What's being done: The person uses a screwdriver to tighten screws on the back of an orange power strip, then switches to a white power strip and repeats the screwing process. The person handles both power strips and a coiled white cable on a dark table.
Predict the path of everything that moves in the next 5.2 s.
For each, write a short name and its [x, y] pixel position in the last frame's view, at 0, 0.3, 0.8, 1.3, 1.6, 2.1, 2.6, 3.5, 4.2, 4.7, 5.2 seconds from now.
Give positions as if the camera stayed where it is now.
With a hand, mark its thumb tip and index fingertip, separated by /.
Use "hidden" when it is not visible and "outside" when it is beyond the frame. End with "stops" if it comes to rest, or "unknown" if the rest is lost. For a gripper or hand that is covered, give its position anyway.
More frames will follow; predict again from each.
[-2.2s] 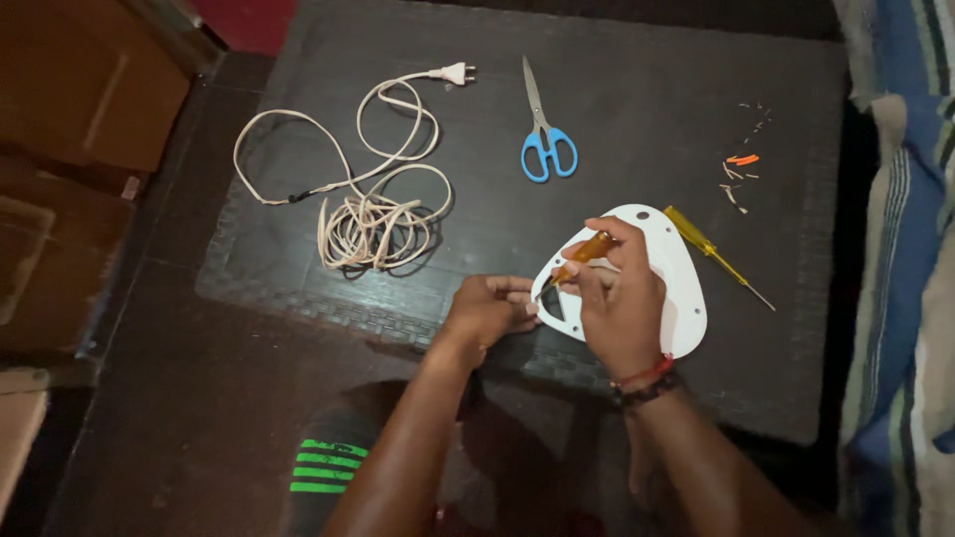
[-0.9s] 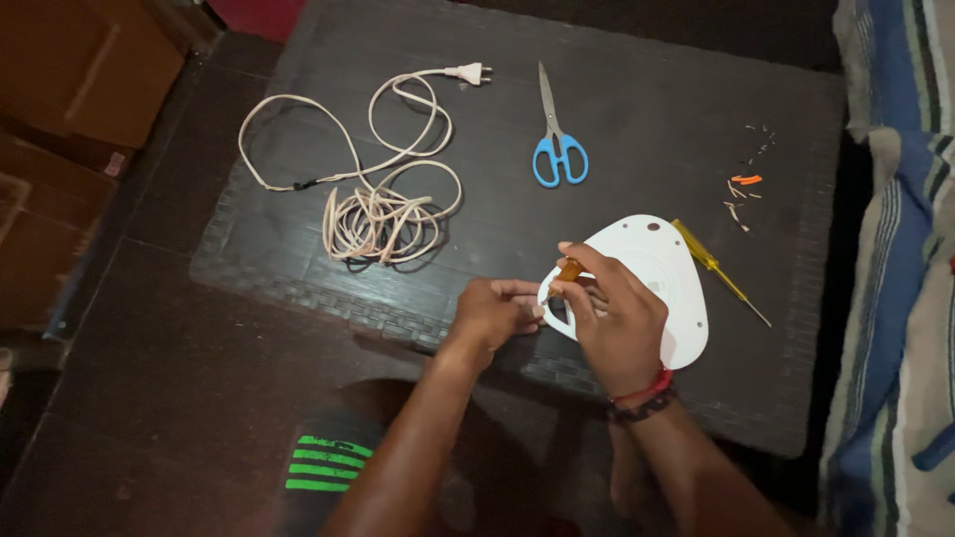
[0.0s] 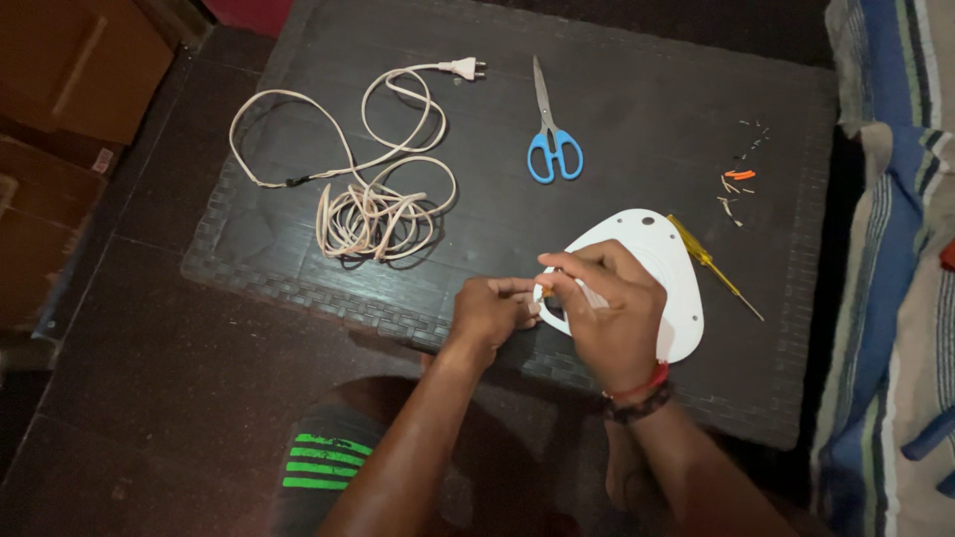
right hand: [546, 276]/[547, 255] [563, 277]/[556, 256] [564, 284]/[559, 250] [547, 280]/[542, 253] [560, 279]/[550, 249] [544, 281]/[547, 261] [564, 270]/[555, 239] [566, 279]/[555, 259] [577, 279]/[551, 250] [556, 281]/[547, 256] [545, 279]/[544, 253]

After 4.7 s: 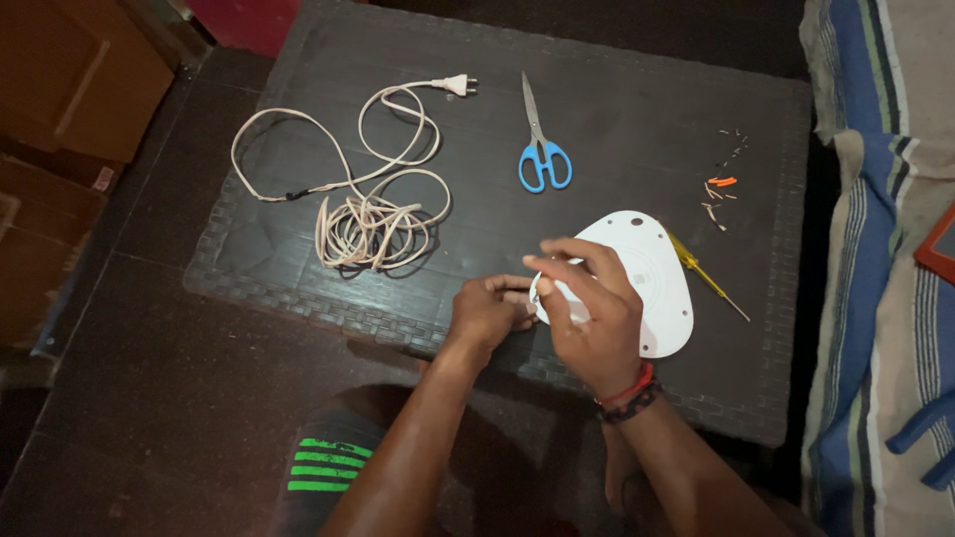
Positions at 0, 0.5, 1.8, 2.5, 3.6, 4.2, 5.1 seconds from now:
white power strip: [622, 282] [622, 280] [608, 281] [607, 284] [607, 284] [599, 280] [602, 292]
amber-handled screwdriver: [539, 286] [536, 289] [618, 253] [616, 261] [783, 240] [679, 266] [604, 239]
small screw: hidden hidden [532, 301] hidden hidden [697, 150] [697, 150]
left hand: [530, 302]/[535, 286] [528, 304]/[534, 286] [535, 301]/[533, 290] [502, 267]/[500, 267] [697, 141]/[707, 113] [546, 284]/[529, 259] [567, 304]/[544, 287]
right hand: [545, 281]/[535, 257] [534, 280]/[533, 254] [664, 229]/[665, 214] [655, 235]/[656, 221] [851, 219]/[852, 204] [730, 234]/[723, 214] [621, 225]/[644, 193]

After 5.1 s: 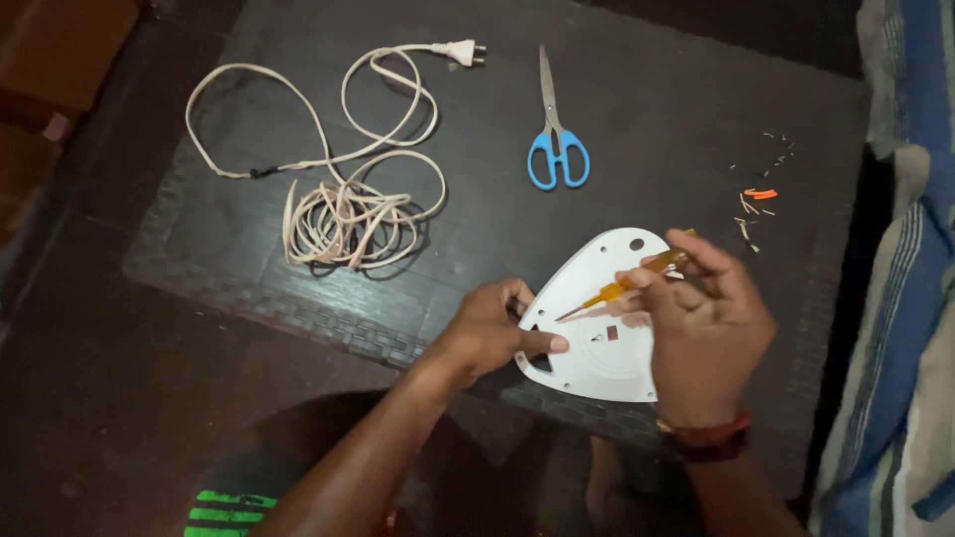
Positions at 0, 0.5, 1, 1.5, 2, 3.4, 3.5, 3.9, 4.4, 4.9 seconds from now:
white power strip: [604, 318] [604, 318] [614, 316] [632, 315] [632, 312] [620, 322] stops
amber-handled screwdriver: [618, 288] [586, 296] [569, 312] [554, 319] [555, 321] [570, 323] [568, 324] [562, 327] [564, 323] [568, 320]
left hand: [564, 350]/[539, 324] [563, 351]/[538, 327] [561, 352]/[534, 333] [551, 343]/[536, 324] [562, 355]/[539, 337] [569, 364]/[540, 345] stops
right hand: [641, 273]/[673, 236] [590, 285]/[623, 260] [542, 310]/[579, 292] [524, 313]/[545, 294] [552, 318]/[550, 283] [581, 316]/[575, 277] [580, 311]/[563, 283] [576, 317]/[553, 289] [594, 325]/[565, 289] [559, 326]/[563, 288]

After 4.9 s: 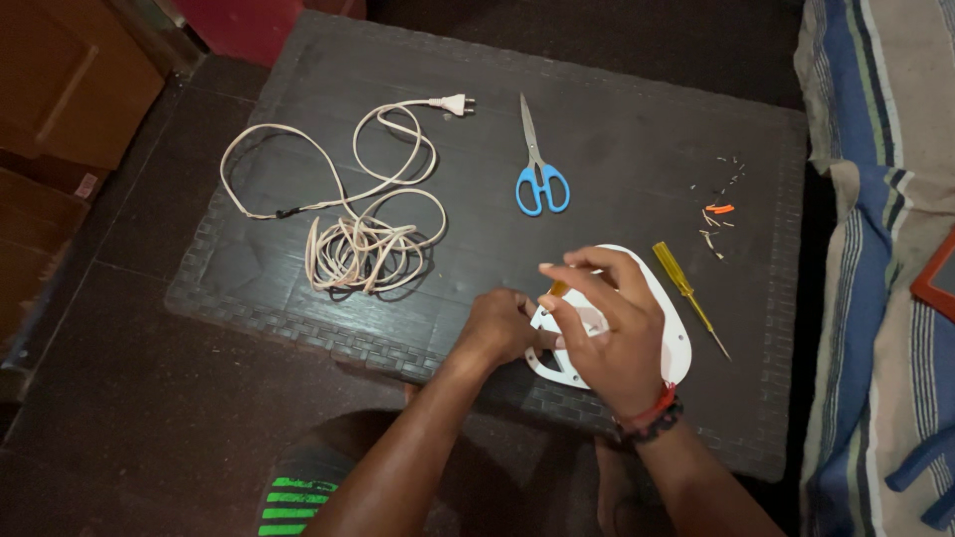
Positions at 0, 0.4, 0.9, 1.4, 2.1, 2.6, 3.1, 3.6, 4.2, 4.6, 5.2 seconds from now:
white power strip: [610, 319] [611, 320] [591, 306] [587, 304] [583, 299] [582, 299] [587, 293] stops
amber-handled screwdriver: [557, 291] [561, 291] [612, 275] [598, 290] [567, 307] [561, 310] [554, 309] [544, 312] [539, 319] [549, 313] [551, 321]
left hand: [561, 345]/[540, 335] [565, 347]/[538, 336] [539, 295]/[523, 277] [543, 309]/[525, 290] [537, 313]/[520, 295] [537, 311]/[521, 295] [536, 306]/[524, 294] [537, 305]/[523, 296] [525, 308]/[522, 296] [537, 307]/[526, 296] [530, 299]/[527, 298]
right hand: [550, 297]/[551, 265] [559, 293]/[552, 263] [662, 252]/[659, 223] [618, 277]/[621, 245] [568, 306]/[575, 278] [560, 307]/[565, 284] [547, 311]/[551, 283] [536, 317]/[542, 289] [539, 331]/[526, 298] [560, 307]/[537, 284] [556, 323]/[532, 302]

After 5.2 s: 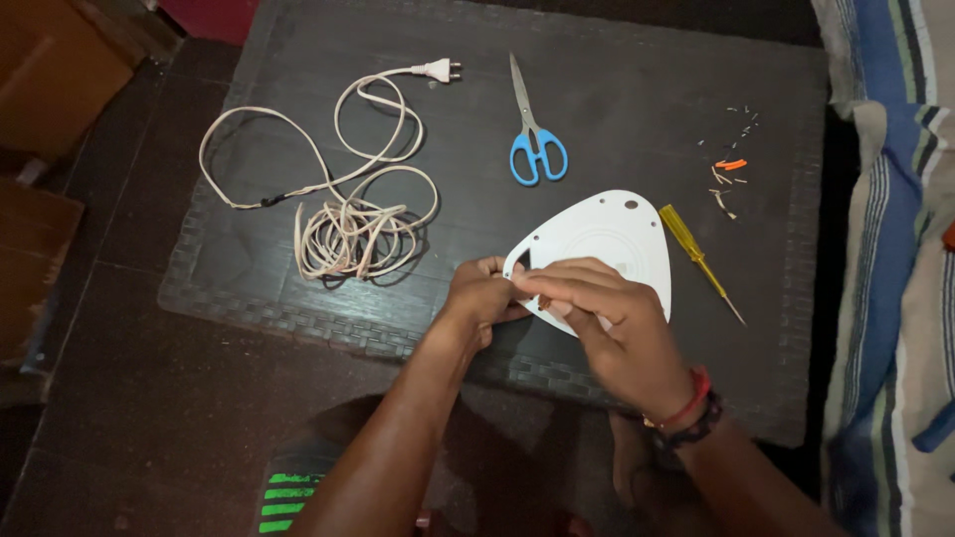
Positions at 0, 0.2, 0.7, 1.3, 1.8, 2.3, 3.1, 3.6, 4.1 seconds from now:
amber-handled screwdriver: [546, 303] [545, 304] [552, 304] [552, 298] [555, 301] [559, 298] [558, 296] [561, 291] [567, 284]
right hand: [552, 305]/[524, 282] [541, 304]/[529, 281] [556, 304]/[538, 279] [569, 305]/[544, 283] [547, 319]/[541, 288] [560, 304]/[556, 275] [563, 305]/[547, 278] [573, 291]/[562, 260] [584, 280]/[561, 246]

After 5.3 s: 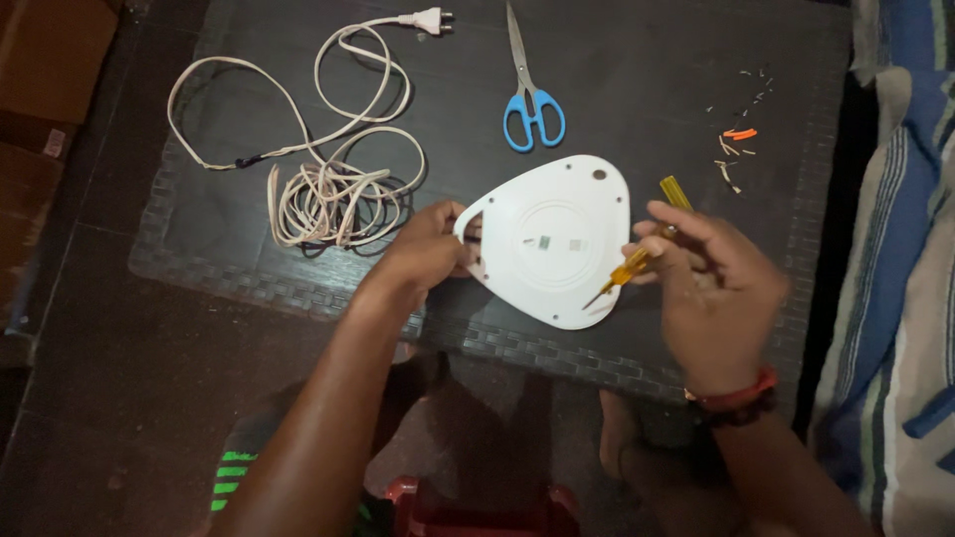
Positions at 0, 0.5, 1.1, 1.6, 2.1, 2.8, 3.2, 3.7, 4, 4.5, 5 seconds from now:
white power strip: [549, 240] [530, 256] [527, 257] [523, 256] stops
amber-handled screwdriver: [630, 267] [647, 264] [629, 266] [618, 280] [612, 281] [610, 291] [608, 296] [596, 301] stops
left hand: [467, 258]/[480, 227] [454, 258]/[465, 221] [548, 302]/[551, 204] [546, 352]/[557, 215] [558, 343]/[551, 216] [563, 331]/[555, 226] [568, 331]/[554, 225] [564, 329]/[551, 222] stops
right hand: [654, 234]/[657, 202] [665, 231]/[677, 202] [645, 238]/[662, 216] [600, 270]/[632, 247] [585, 278]/[620, 268] [597, 297]/[604, 276] [593, 303]/[595, 267] [611, 301]/[582, 267] [590, 304]/[590, 271] [589, 301]/[584, 271] [599, 296]/[590, 276]

